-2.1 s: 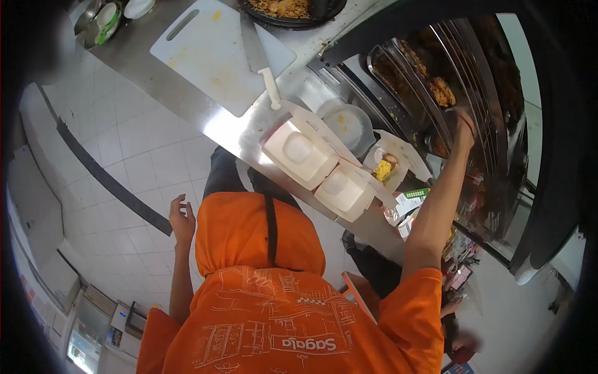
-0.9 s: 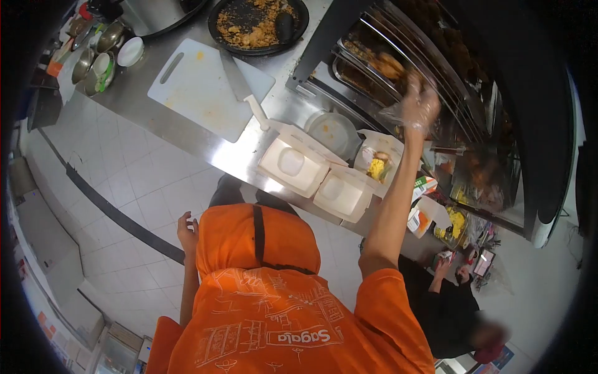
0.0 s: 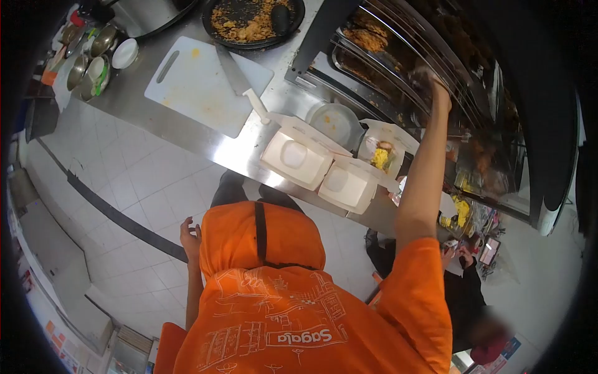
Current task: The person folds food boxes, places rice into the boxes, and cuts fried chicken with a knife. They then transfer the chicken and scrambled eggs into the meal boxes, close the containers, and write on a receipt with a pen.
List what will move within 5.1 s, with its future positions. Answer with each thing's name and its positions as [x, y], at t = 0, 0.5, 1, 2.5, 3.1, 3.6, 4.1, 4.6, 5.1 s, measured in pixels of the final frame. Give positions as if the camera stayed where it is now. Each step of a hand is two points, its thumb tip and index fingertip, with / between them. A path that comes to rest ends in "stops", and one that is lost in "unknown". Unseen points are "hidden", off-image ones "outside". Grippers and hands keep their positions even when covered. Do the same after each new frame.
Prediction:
fried chicken piece: hidden hidden [407, 66] [302, 164] stops
fried chicken piece: hidden hidden hidden hidden hidden [400, 65] [407, 142] [360, 189] [359, 193]
left hand: [196, 226]/[190, 218] [193, 228]/[186, 219] [194, 207]/[187, 197] [259, 151]/[266, 140] [171, 178]/[176, 178] [162, 219]/[165, 217] [158, 217]/[160, 215] [189, 182]/[199, 180] [267, 224]/[276, 212]
right hand: [423, 64]/[436, 70] [422, 50]/[434, 57] [410, 58]/[412, 59] [318, 175]/[325, 167] [398, 44]/[407, 52] [417, 69]/[421, 73] [426, 167]/[420, 160] [360, 209]/[364, 203] [378, 189]/[381, 181]

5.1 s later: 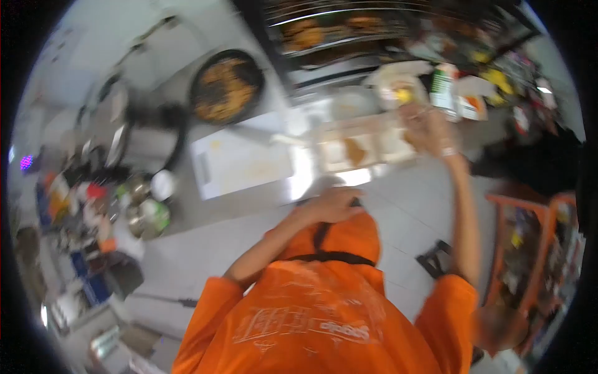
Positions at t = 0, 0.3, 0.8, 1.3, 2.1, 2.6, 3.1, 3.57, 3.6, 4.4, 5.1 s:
white paper receipt: [465, 107] [465, 107] [465, 107] [465, 107] [465, 107] [465, 107] [465, 107] [465, 107] [465, 107] [465, 108] [488, 117]
blue ballpoint pen: hidden hidden hidden hidden hidden hidden hidden hidden hidden [537, 105] [519, 104]
left hand: [359, 211]/[360, 198] [296, 231]/[297, 223] [250, 211]/[253, 209] [224, 138]/[226, 139] [196, 76]/[182, 77] [284, 229]/[282, 231] [309, 241]/[304, 238] [385, 182]/[382, 174] [390, 182]/[388, 173] [472, 110]/[464, 105] [490, 117]/[488, 112]
right hand: [407, 118]/[405, 111] [305, 111]/[315, 100] [277, 146]/[279, 138] [219, 179]/[219, 154] [351, 239]/[352, 239] [374, 255]/[360, 253] [433, 196]/[427, 194] [432, 138]/[422, 139] [434, 140]/[425, 141] [483, 116]/[482, 116] [518, 109]/[521, 110]

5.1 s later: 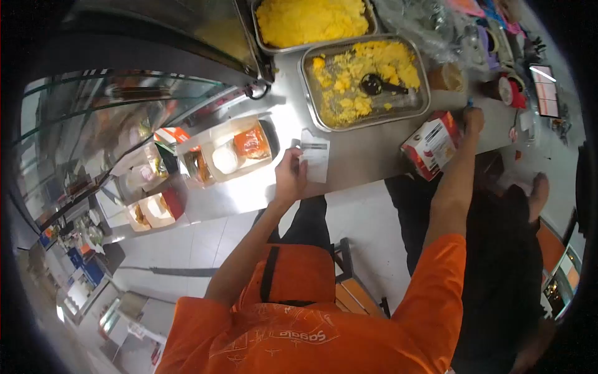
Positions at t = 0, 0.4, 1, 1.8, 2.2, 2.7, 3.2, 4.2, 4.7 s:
white paper receipt: [315, 156] [310, 161] [309, 161] [308, 159] [307, 158] [308, 160] [307, 160] [307, 173] [308, 172]
blue ballpoint pen: [470, 104] [457, 147] [330, 197] [315, 181] [314, 186] [328, 187] [321, 194] [330, 160] [333, 144]
left hand: [305, 163]/[301, 154] [308, 176]/[302, 155] [308, 184]/[297, 160] [308, 184]/[296, 157] [308, 184]/[296, 157] [309, 184]/[297, 157] [308, 185]/[295, 158] [304, 195]/[292, 166] [298, 181]/[292, 163]
right hand: [467, 111]/[474, 113] [488, 145]/[474, 131] [369, 179]/[337, 195] [313, 175]/[314, 171] [311, 180]/[313, 176] [319, 182]/[321, 179] [316, 187]/[317, 182] [254, 152]/[253, 140] [332, 156]/[340, 150]

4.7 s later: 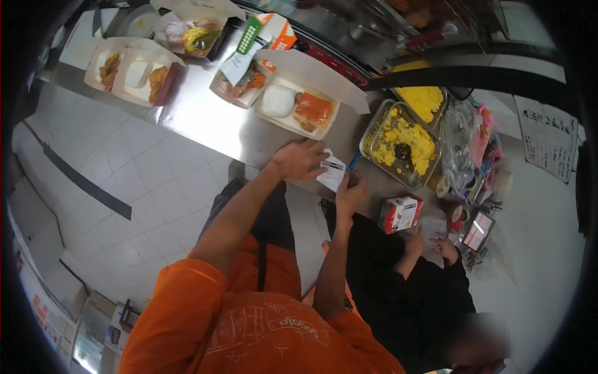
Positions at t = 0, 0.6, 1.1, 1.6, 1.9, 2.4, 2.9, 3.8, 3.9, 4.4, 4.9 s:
red cardboard meal box: [297, 106] [297, 106] [296, 113] [291, 127] [294, 150] [294, 145] [293, 143] [289, 145] [289, 143] [286, 138] [291, 138]
white paper receipt: [332, 171] [353, 178] stops
blue ballpoint pen: [352, 165] [354, 173] [352, 177] stops
left hand: [324, 172]/[328, 155] [341, 172]/[343, 157] [272, 103]/[270, 103] [271, 156]/[252, 127] [277, 154]/[262, 121] [272, 138]/[262, 138] [278, 141]/[262, 141] [280, 136]/[269, 120] [279, 136]/[268, 119] [278, 140]/[273, 128] [282, 141]/[271, 121]
right hand: [351, 173]/[356, 173] [354, 181]/[359, 182] [341, 150]/[345, 135] [309, 121]/[332, 124] [310, 165]/[321, 165] [326, 164]/[324, 168] [324, 161]/[320, 173] [311, 165]/[316, 165] [310, 166]/[319, 165] [299, 167]/[327, 160] [305, 165]/[332, 164]

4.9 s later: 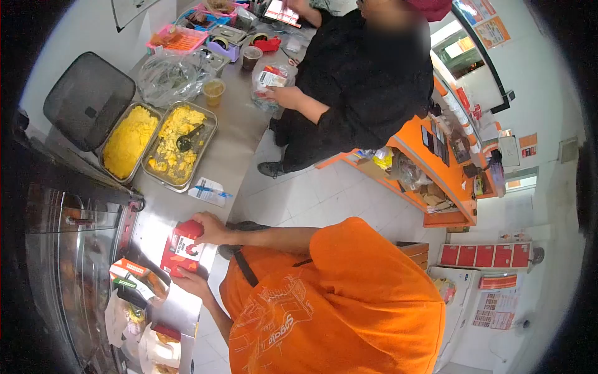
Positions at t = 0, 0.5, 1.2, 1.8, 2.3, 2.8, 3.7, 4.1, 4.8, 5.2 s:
left hand: [177, 267]/[171, 269] [179, 265]/[172, 269] [181, 262]/[173, 266] [179, 267]/[176, 275] [197, 270]/[163, 257] [175, 257]/[162, 255] [169, 252]/[169, 251] stops
right hand: [194, 245]/[194, 220] [192, 237]/[192, 229] [194, 238]/[201, 232] [200, 237]/[203, 231] [204, 252]/[170, 234] [178, 230]/[177, 225] [240, 48]/[242, 48] [229, 49]/[241, 46] [227, 53]/[225, 57] [230, 58]/[234, 59]

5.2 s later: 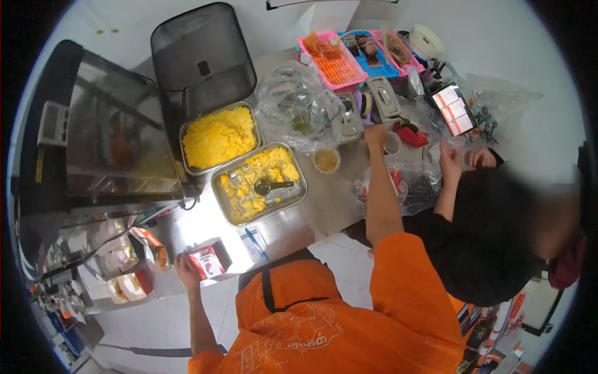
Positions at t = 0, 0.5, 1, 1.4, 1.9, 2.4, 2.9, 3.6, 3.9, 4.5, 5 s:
white paper receipt: [253, 243] [253, 243] [253, 243] [253, 243] [253, 243] [253, 243] [253, 241] [254, 241] [253, 239] [196, 268] [195, 270]
left hand: [187, 259]/[185, 254] [193, 260]/[190, 254] [190, 263]/[187, 254] [193, 258]/[192, 257] [206, 251]/[205, 248] [244, 245]/[238, 234] [253, 246]/[239, 233] [256, 247]/[241, 235] [250, 247]/[241, 237] [191, 276]/[184, 270] [191, 279]/[182, 269]
right hand: [368, 128]/[371, 131] [289, 167]/[286, 165] [194, 251]/[199, 236] [294, 192]/[295, 188] [367, 117]/[365, 119] [373, 126]/[377, 126] [369, 124]/[378, 120] [368, 143]/[380, 140] [363, 151]/[382, 147] [202, 270]/[197, 254] [208, 266]/[209, 254]

